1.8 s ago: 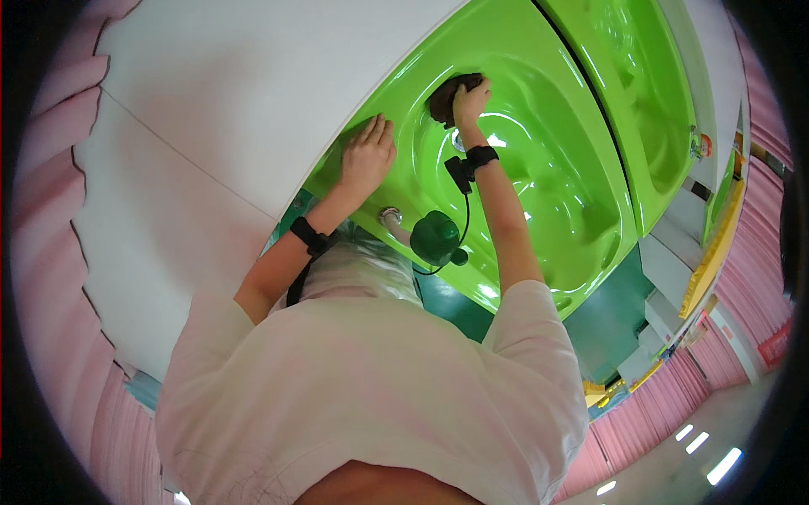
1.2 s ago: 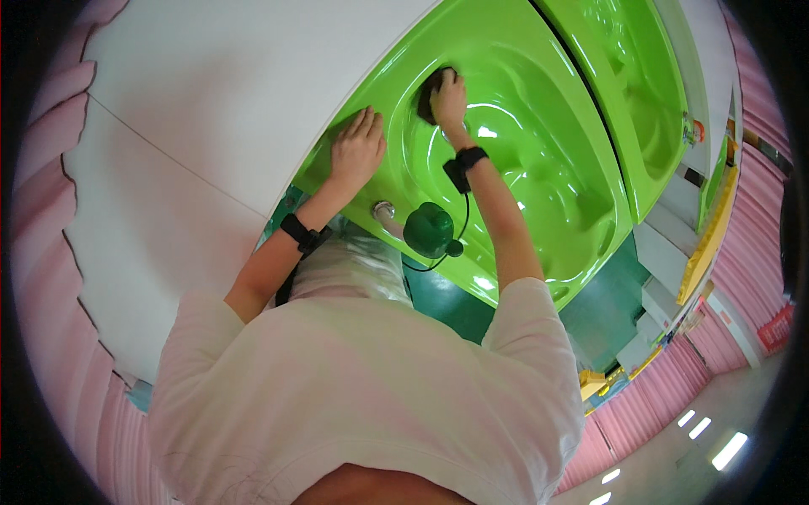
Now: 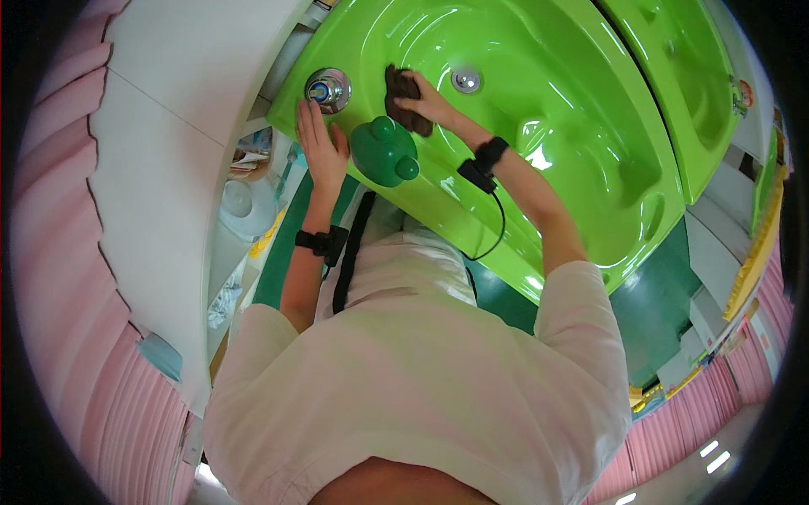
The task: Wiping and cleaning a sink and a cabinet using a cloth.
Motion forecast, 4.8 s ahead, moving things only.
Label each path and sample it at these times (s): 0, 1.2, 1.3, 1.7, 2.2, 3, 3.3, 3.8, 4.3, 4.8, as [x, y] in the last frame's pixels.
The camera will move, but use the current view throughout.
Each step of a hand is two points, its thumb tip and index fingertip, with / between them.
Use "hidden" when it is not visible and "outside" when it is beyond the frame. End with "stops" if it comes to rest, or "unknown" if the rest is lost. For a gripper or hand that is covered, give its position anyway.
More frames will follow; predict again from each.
dark brown cloth: [403, 101] [417, 39] [415, 44] [408, 61] [447, 40] [435, 113] [453, 151] [442, 140] [442, 115] [443, 112]
left hand: [333, 127]/[314, 101] [320, 115]/[313, 88] [319, 115]/[313, 88] [323, 113]/[312, 87] [344, 88]/[346, 77] [344, 86]/[347, 77] [342, 87]/[346, 78] [345, 87]/[347, 78] [347, 86]/[350, 76] [352, 85]/[354, 76]
right hand: [394, 102]/[398, 76] [428, 12]/[450, 6] [422, 25]/[442, 14] [406, 64]/[409, 44] [461, 23]/[484, 24] [435, 101]/[442, 88] [449, 149]/[443, 135] [439, 133]/[435, 118] [440, 110]/[441, 96] [440, 101]/[447, 87]

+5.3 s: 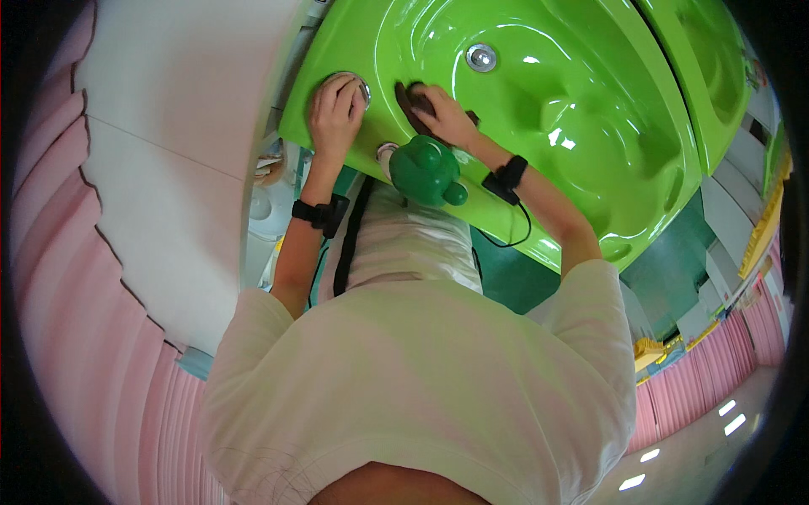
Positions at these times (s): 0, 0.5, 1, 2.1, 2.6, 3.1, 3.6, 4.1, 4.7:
dark brown cloth: [418, 109] [462, 158] [403, 100] [470, 158] [572, 236] [485, 174] [583, 260] [610, 240] [585, 242]
green frog-shaped faucet spout: [425, 170] [425, 170] [425, 170] [401, 156] [426, 170] stops
left hand: [356, 90]/[357, 80] [351, 92]/[355, 80] [353, 88]/[358, 77] [333, 179]/[319, 172] [468, 173]/[477, 161] [463, 159]/[473, 145] [470, 160]/[487, 149] [516, 173]/[524, 160] [538, 201]/[535, 191]
right hand: [414, 111]/[414, 90] [457, 157]/[454, 138] [395, 87]/[402, 70] [471, 172]/[464, 141] [566, 242]/[565, 222] [467, 200]/[471, 171] [570, 265]/[593, 258] [603, 240]/[620, 230] [585, 239]/[593, 227]

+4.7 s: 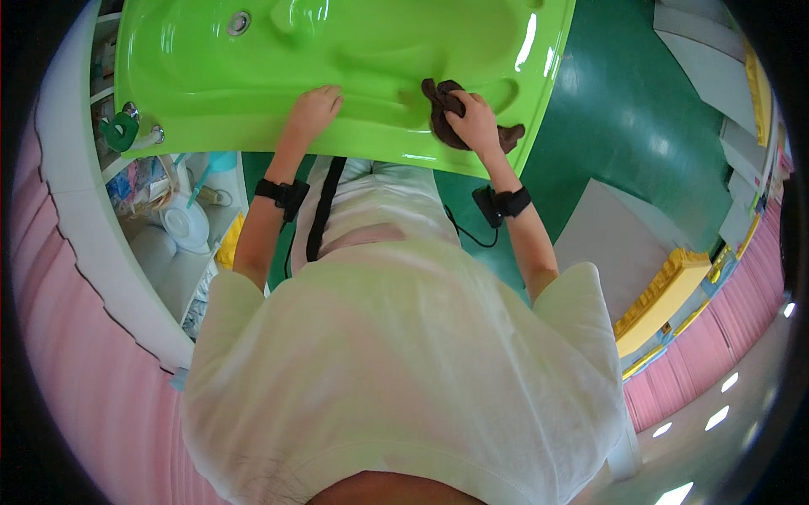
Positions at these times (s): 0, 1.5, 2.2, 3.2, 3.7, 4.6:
dark brown cloth: [454, 116] [353, 89] [328, 76] [355, 82] [291, 67] [449, 91]
left hand: [340, 97]/[337, 89] [282, 99]/[281, 89] [280, 93]/[279, 82] [281, 95]/[277, 87] stops
right hand: [450, 113]/[454, 92] [351, 91]/[340, 86] [312, 80]/[304, 80] [346, 84]/[342, 82] [279, 76]/[271, 73] [439, 100]/[441, 99]

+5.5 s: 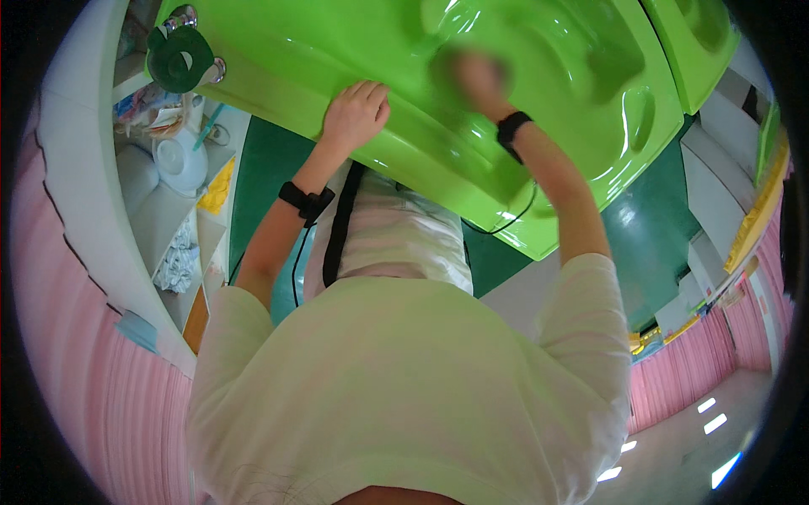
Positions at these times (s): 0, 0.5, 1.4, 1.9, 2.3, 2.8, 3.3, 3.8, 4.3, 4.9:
dark brown cloth: [473, 72] [499, 126] [516, 122] [523, 109] [457, 57] [460, 26] [361, 32] [359, 34] outside outside
green frog-shaped faucet spout: [180, 59] [180, 59] [180, 59] [180, 59] [180, 59] [180, 59] [180, 59] [180, 59] [170, 78] [172, 81]
left hand: [383, 100]/[384, 92] [379, 99]/[382, 89] [377, 99]/[378, 89] [381, 100]/[380, 90] [379, 100]/[380, 91] [376, 97]/[378, 86] [258, 63]/[259, 43] [207, 96]/[208, 72] [150, 60]/[146, 39] [155, 62]/[156, 35]
right hand: [463, 75]/[458, 67] [470, 131]/[464, 120] [516, 131]/[522, 106] [526, 108]/[519, 87] [460, 58]/[449, 39] [466, 13]/[482, 0] [372, 38]/[363, 21] [363, 36]/[355, 26] outside outside

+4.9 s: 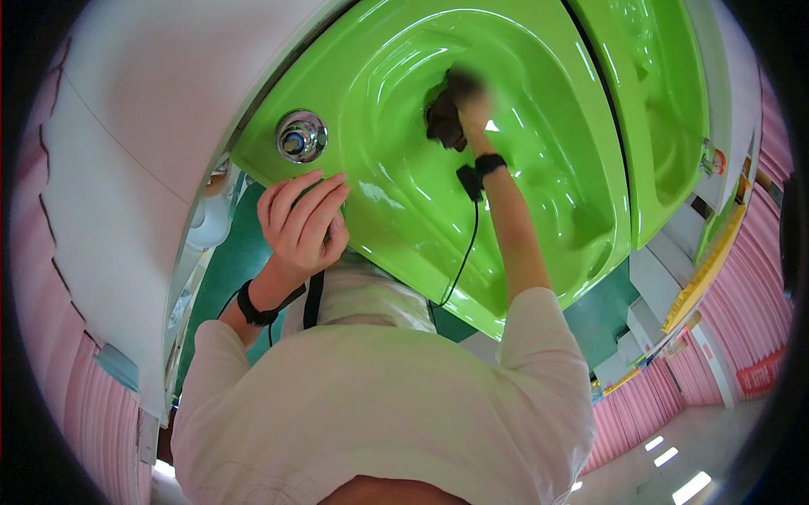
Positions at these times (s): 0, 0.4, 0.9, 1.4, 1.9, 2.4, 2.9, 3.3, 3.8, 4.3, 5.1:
dark brown cloth: [446, 110] [415, 116] [446, 104] [417, 154] [448, 110] [434, 148] [431, 198] [432, 156] [439, 192] [489, 115] [472, 96]
right hand: [461, 95]/[479, 82] [413, 118]/[424, 99] [462, 85]/[473, 76] [418, 165]/[408, 149] [456, 103]/[445, 92] [431, 142]/[432, 129] [427, 203]/[419, 187] [433, 162]/[435, 146] [443, 184]/[444, 167] [502, 117]/[489, 101] [480, 85]/[503, 88]

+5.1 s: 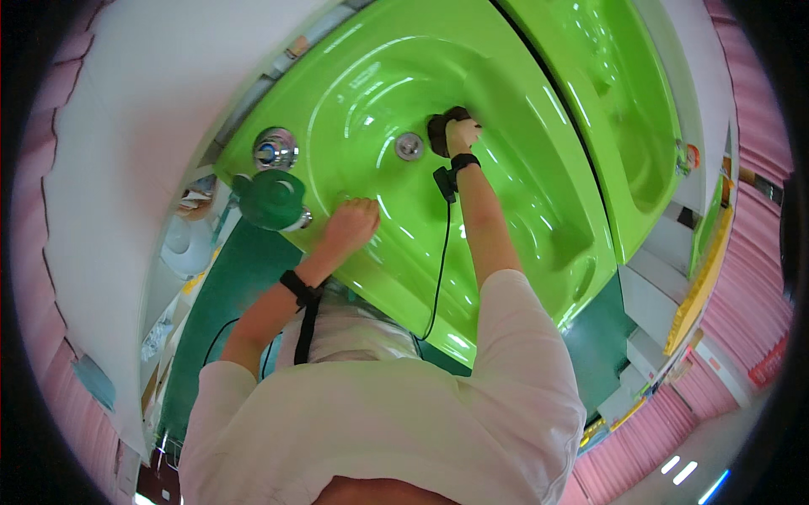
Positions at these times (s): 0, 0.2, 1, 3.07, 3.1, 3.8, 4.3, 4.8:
dark brown cloth: [445, 130] [413, 114] [438, 79] [513, 76] [528, 90] [579, 268] [571, 257] [565, 261]
left hand: [376, 215]/[371, 210] [381, 216]/[374, 213] [382, 218]/[374, 216] [374, 214]/[367, 212] [374, 211]/[367, 209] [340, 176]/[335, 170] stops
right hand: [451, 119]/[474, 120] [429, 103]/[446, 108] [436, 90]/[427, 75] [518, 79]/[536, 65] [534, 93]/[553, 82] [584, 270]/[598, 267] [575, 260]/[576, 256] [564, 260]/[575, 252]

